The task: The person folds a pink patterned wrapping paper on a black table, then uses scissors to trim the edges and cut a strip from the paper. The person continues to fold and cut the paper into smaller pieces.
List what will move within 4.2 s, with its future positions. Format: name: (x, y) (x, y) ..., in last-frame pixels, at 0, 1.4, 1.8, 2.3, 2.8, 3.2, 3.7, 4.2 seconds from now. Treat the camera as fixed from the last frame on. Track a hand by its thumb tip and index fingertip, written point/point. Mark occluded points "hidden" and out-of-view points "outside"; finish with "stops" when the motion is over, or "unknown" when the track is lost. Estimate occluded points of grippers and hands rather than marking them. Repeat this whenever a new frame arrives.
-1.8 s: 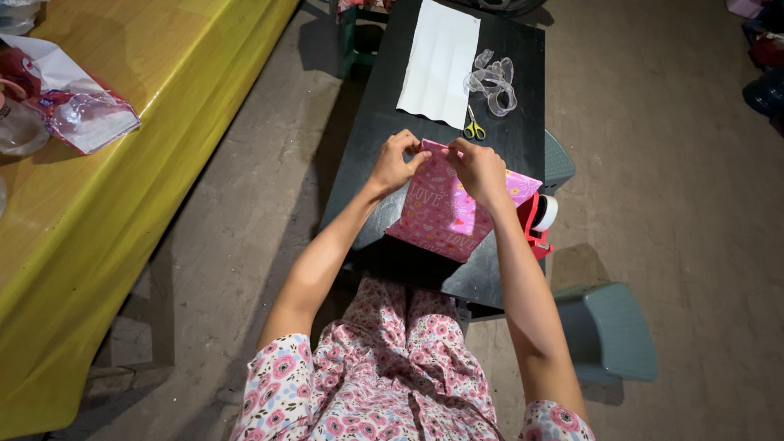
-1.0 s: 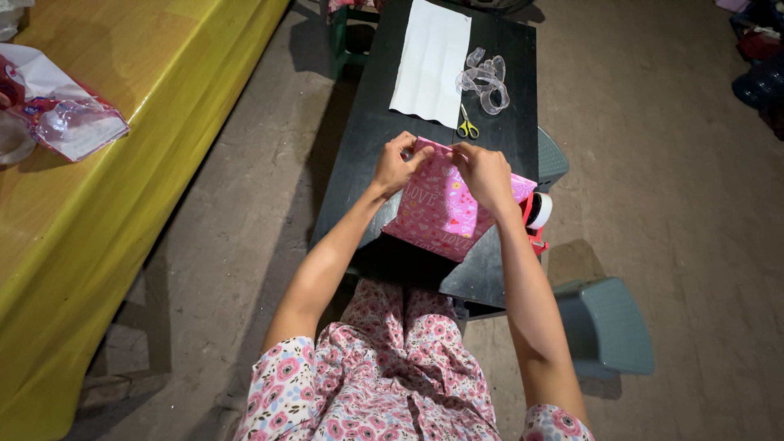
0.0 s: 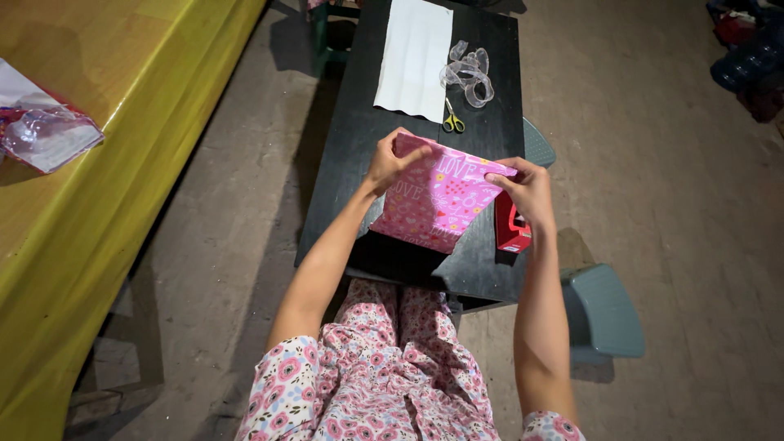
pink patterned wrapping paper package: (435, 192) (436, 195) (439, 194) (439, 197) (438, 197) (438, 198) (451, 154) (423, 196)
left hand: (428, 152)/(420, 148) (428, 151)/(416, 146) (425, 148)/(423, 143) (410, 142)/(419, 145) (409, 138)/(413, 144) (416, 150)/(416, 142) (422, 124)/(425, 113) (380, 219)/(388, 209)
right hand: (487, 177)/(491, 167) (481, 169)/(486, 162) (490, 169)/(489, 164) (507, 176)/(499, 181) (505, 172)/(497, 174) (498, 172)/(496, 173) (509, 152)/(509, 153) (473, 238)/(467, 230)

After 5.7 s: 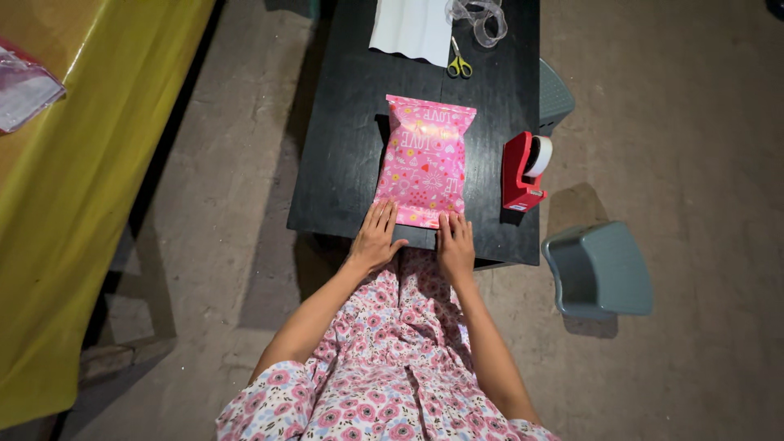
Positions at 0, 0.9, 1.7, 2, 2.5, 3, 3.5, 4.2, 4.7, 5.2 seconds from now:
left hand: (409, 242)/(394, 205) (430, 235)/(424, 224) (443, 231)/(442, 207) (445, 248)/(441, 208) (420, 235)/(425, 220) (405, 202)/(405, 190) (427, 232)/(435, 212) (415, 234)/(408, 203) (428, 238)/(421, 205) (459, 199)/(465, 176)
right hand: (439, 231)/(443, 215) (443, 241)/(443, 232) (459, 214)/(469, 215) (459, 217)/(474, 213) (448, 241)/(453, 229) (454, 217)/(472, 214) (452, 219)/(469, 214) (430, 236)/(435, 216) (432, 227)/(430, 208) (448, 226)/(443, 223)

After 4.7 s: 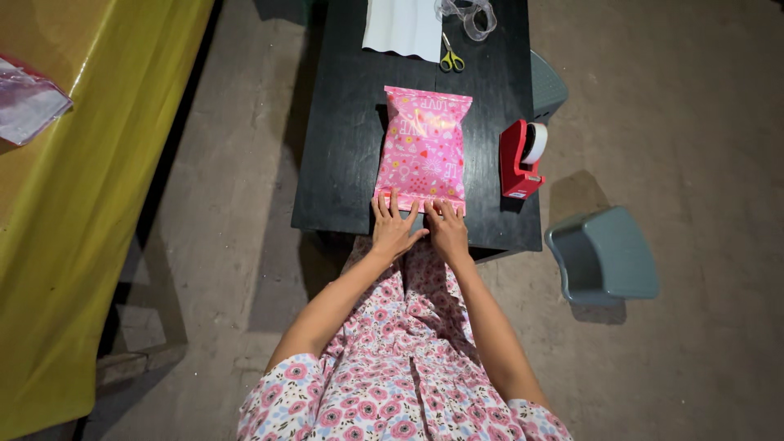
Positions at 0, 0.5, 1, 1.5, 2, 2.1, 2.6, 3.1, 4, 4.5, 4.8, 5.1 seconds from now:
pink patterned wrapping paper package: (424, 148) (423, 163) (432, 188) (430, 192) (422, 152) (422, 154) (419, 156) (420, 154) (420, 153) (421, 154) (421, 154) (428, 157)
yellow-handled scissors: (450, 55) (450, 55) (450, 55) (469, 71) (494, 104) (487, 147) (457, 198) (453, 191) (482, 203) (461, 196) stops
left hand: (426, 232)/(418, 199) (454, 191)/(459, 167) (465, 134)/(455, 113) (459, 138)/(444, 126) (458, 196)/(441, 191) (439, 221)/(425, 206) (424, 215)/(415, 206) (412, 211)/(414, 202) (416, 218)/(427, 204) (434, 220)/(425, 201) stops
right hand: (429, 220)/(427, 201) (445, 218)/(440, 216) (471, 110)/(478, 103) (458, 116)/(475, 118) (487, 158)/(486, 161) (479, 185)/(484, 194) (461, 218)/(466, 211) (458, 217)/(466, 211) (472, 208)/(467, 217) (455, 218)/(460, 219) (454, 215)/(454, 217) (452, 214)/(452, 216)

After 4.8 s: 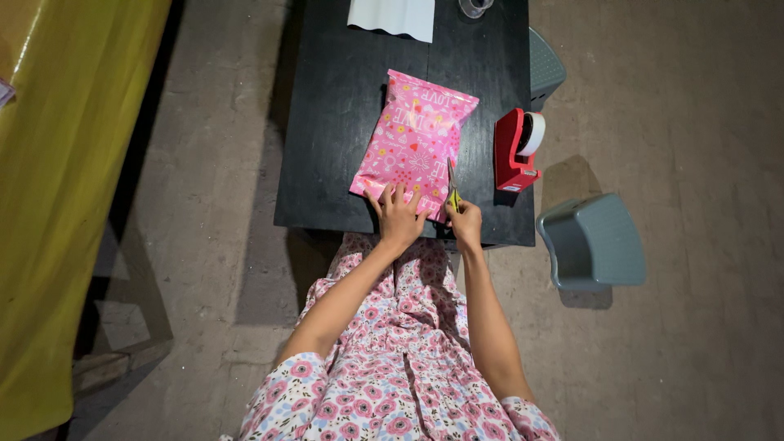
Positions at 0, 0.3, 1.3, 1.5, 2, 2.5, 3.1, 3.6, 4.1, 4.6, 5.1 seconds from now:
yellow-handled scissors: (453, 191) (452, 195) (435, 193) (425, 182) (452, 179) (410, 216) (401, 207) (389, 200) (409, 187) (411, 200) (403, 220)
left hand: (427, 212)/(418, 192) (426, 209)/(413, 189) (405, 189)/(401, 184) (403, 191)/(395, 185) (381, 186)/(372, 176) (384, 188)/(361, 177) (382, 196)/(385, 183) (378, 191)/(385, 193) (373, 186)/(382, 182) (373, 185)/(381, 181) (384, 193)/(374, 175)
right hand: (446, 205)/(447, 208) (445, 204)/(445, 206) (430, 202)/(423, 204) (416, 194)/(413, 199) (441, 184)/(440, 190) (410, 223)/(409, 237) (394, 216)/(404, 212) (394, 215)/(399, 205) (403, 202)/(408, 205) (407, 211)/(405, 219) (399, 229)/(409, 243)

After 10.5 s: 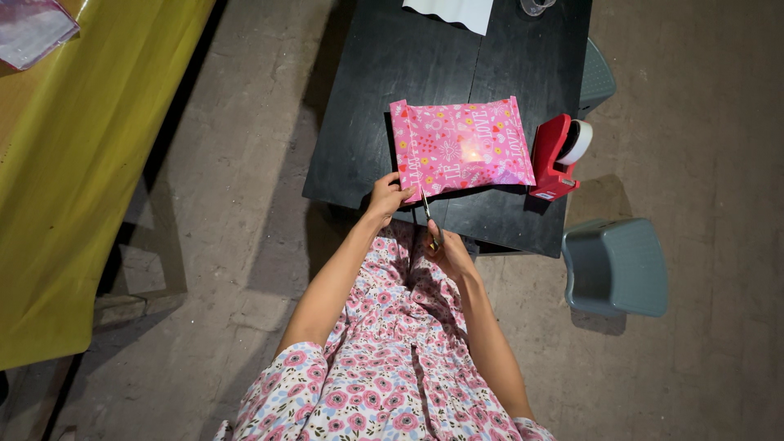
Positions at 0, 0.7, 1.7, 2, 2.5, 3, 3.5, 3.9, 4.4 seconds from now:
yellow-handled scissors: (429, 218) (429, 217) (428, 215) (427, 215) (428, 217) (425, 224) (454, 206) (426, 216) (427, 220)
right hand: (434, 222)/(432, 242) (429, 219)/(434, 237) (428, 216)/(434, 235) (422, 218)/(432, 236) (435, 215)/(431, 236) (423, 234)/(431, 250) (443, 216)/(437, 218) (428, 223)/(427, 238) (431, 225)/(429, 244)

